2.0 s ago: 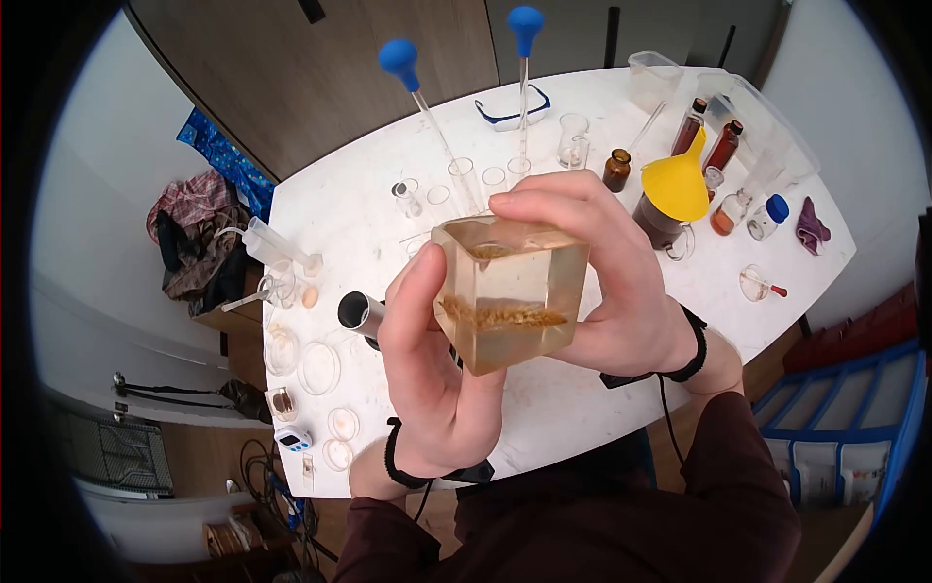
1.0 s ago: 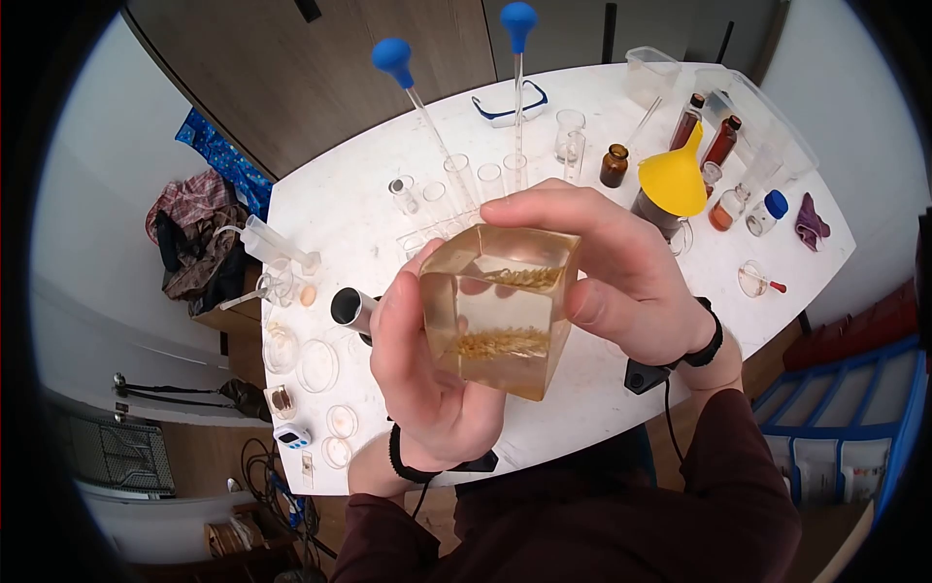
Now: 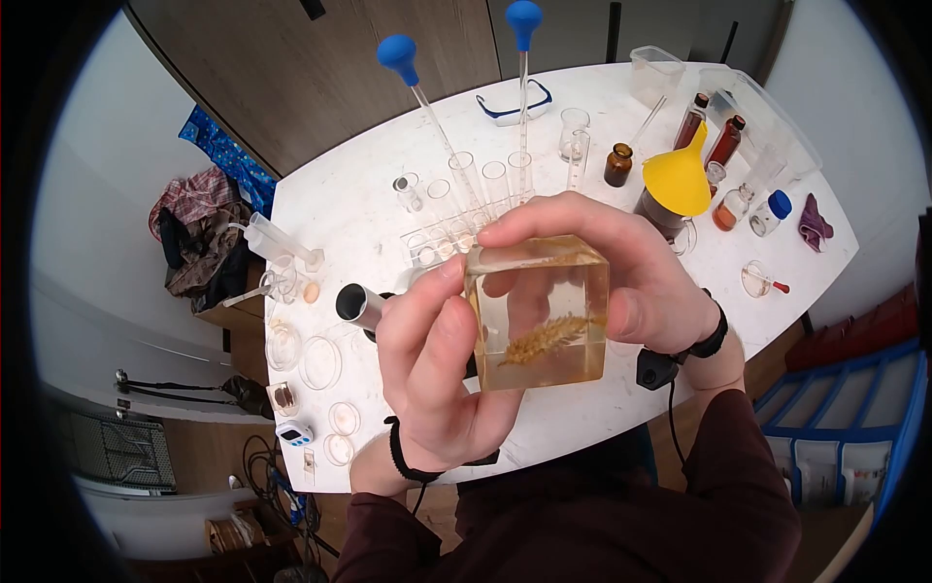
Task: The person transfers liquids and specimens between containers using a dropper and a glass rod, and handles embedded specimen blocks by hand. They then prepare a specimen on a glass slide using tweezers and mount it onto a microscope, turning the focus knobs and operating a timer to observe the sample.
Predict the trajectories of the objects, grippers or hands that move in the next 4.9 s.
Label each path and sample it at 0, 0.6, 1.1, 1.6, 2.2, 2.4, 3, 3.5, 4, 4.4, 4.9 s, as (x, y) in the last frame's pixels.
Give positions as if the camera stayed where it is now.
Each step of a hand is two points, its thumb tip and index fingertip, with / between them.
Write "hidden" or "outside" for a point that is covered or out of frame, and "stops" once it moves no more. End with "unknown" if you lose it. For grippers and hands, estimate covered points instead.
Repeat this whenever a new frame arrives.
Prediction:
left hand: (500, 340)/(436, 290) (499, 346)/(472, 311) (514, 342)/(539, 336) (517, 376)/(483, 324) (497, 341)/(483, 330) (494, 339)/(473, 318) (489, 346)/(458, 281) (482, 347)/(454, 275) (483, 348)/(456, 284) (489, 342)/(470, 296) (549, 386)/(444, 261)
right hand: (599, 331)/(491, 229) (574, 296)/(478, 231) (570, 330)/(503, 239) (580, 368)/(538, 267) (569, 329)/(532, 275) (564, 325)/(524, 277) (558, 318)/(522, 290) (562, 328)/(522, 295) (559, 331)/(519, 286) (563, 339)/(524, 277) (583, 352)/(517, 215)

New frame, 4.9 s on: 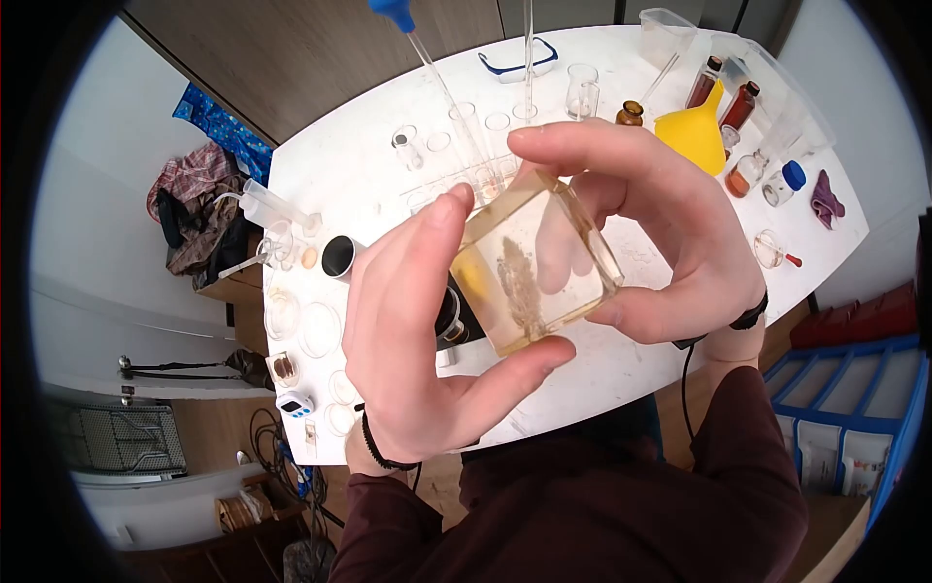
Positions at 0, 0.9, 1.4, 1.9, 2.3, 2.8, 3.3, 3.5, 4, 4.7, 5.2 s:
clear resin cube with embedded wheat ear: (533, 264) (556, 315) (547, 324) (553, 303) (573, 311) (570, 313) (569, 322) (563, 320) (575, 297) (555, 319) (553, 294)
left hand: (562, 350)/(440, 202) (555, 326)/(480, 263) (558, 349)/(461, 224) (541, 373)/(445, 223) (572, 402)/(484, 223) (587, 376)/(498, 236) (563, 366)/(483, 292) (561, 367)/(534, 313) (571, 355)/(505, 258) (565, 372)/(466, 237) (584, 410)/(443, 216)
right hand: (601, 311)/(526, 150) (558, 371)/(564, 259) (545, 384)/(537, 236) (556, 419)/(532, 207) (577, 335)/(543, 220) (577, 297)/(525, 236) (614, 375)/(514, 216) (612, 375)/(515, 220) (625, 377)/(514, 196) (609, 447)/(501, 226) (565, 381)/(603, 264)

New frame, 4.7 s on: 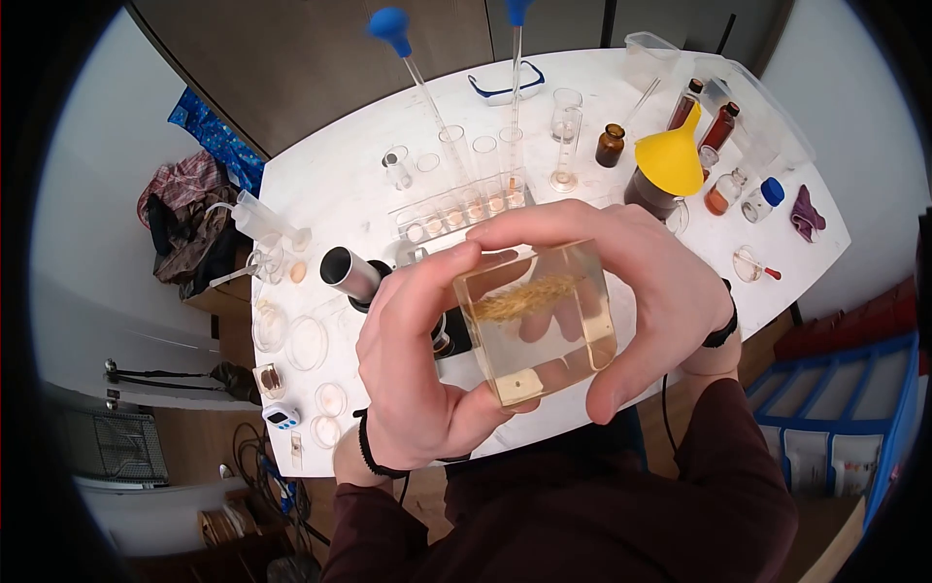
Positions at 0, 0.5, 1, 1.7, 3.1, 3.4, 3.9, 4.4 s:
clear resin cube with embedded wheat ear: (536, 322) (533, 300) (529, 306) (520, 307) stops
left hand: (546, 373)/(456, 248) (564, 407)/(437, 228) (567, 421)/(442, 236) (564, 409)/(425, 233) (562, 392)/(421, 238) (559, 384)/(419, 235) unknown
right hand: (588, 438)/(487, 239) (545, 378)/(579, 274) (579, 393)/(546, 271) (535, 351)/(569, 279) (558, 284)/(524, 271) (563, 285)/(523, 271) (568, 281)/(521, 272) (569, 278)/(518, 270)

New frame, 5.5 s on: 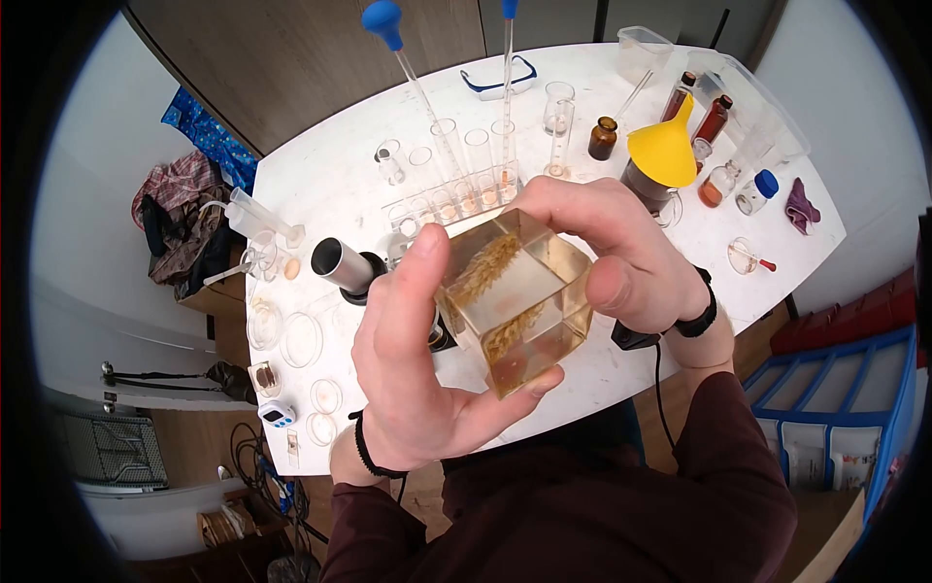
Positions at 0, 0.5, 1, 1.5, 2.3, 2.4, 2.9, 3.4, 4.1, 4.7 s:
clear resin cube with embedded wheat ear: (514, 300) (513, 301) (513, 302) (511, 300) (509, 297) (507, 297) (508, 303) (500, 308) (493, 296) (505, 316)

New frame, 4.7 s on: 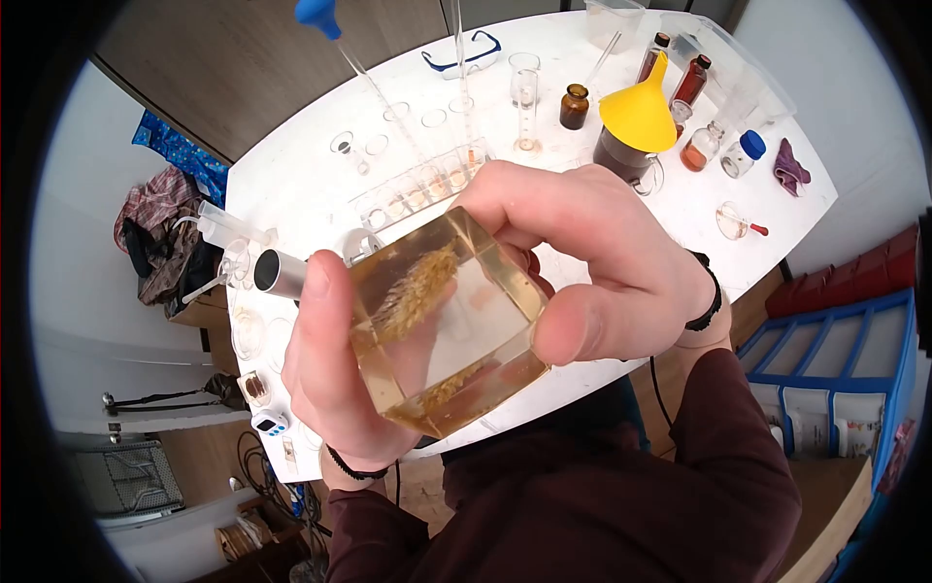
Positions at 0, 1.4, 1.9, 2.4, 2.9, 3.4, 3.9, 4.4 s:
clear resin cube with embedded wheat ear: (446, 322) (443, 318) (440, 322) (445, 333) (448, 324) (451, 270) (455, 268) (457, 279)
left hand: (465, 336)/(312, 261) (514, 383)/(265, 238) (467, 341)/(290, 261) (403, 286)/(297, 229) (450, 335)/(315, 249) (450, 311)/(319, 238) (441, 329)/(356, 274) (446, 354)/(349, 283)
right hand: (567, 365)/(468, 257) (542, 357)/(453, 258) unknown

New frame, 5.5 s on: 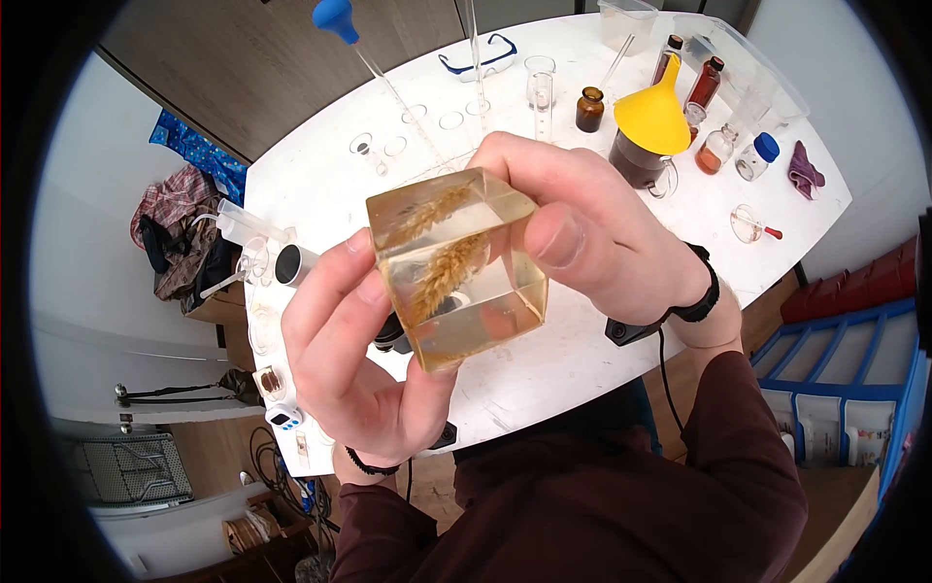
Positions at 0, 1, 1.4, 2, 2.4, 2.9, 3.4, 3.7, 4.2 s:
clear resin cube with embedded wheat ear: (457, 267) (454, 254) (459, 244) (443, 260) (439, 262) (438, 260) (411, 291) (433, 289) (478, 336)
left hand: (467, 337)/(367, 271) (465, 341)/(363, 274) (439, 332)/(361, 267) (438, 363)/(342, 255) (413, 348)/(337, 270) (429, 341)/(346, 270) (415, 354)/(341, 335) (407, 419)/(264, 297) (512, 445)/(353, 273)
right hand: (490, 237)/(510, 238) (496, 244)/(480, 214) (537, 269)/(458, 177) (488, 341)/(451, 151) (491, 330)/(446, 158) (490, 334)/(452, 146) (516, 356)/(457, 167) (555, 418)/(451, 185) (592, 340)/(460, 230)

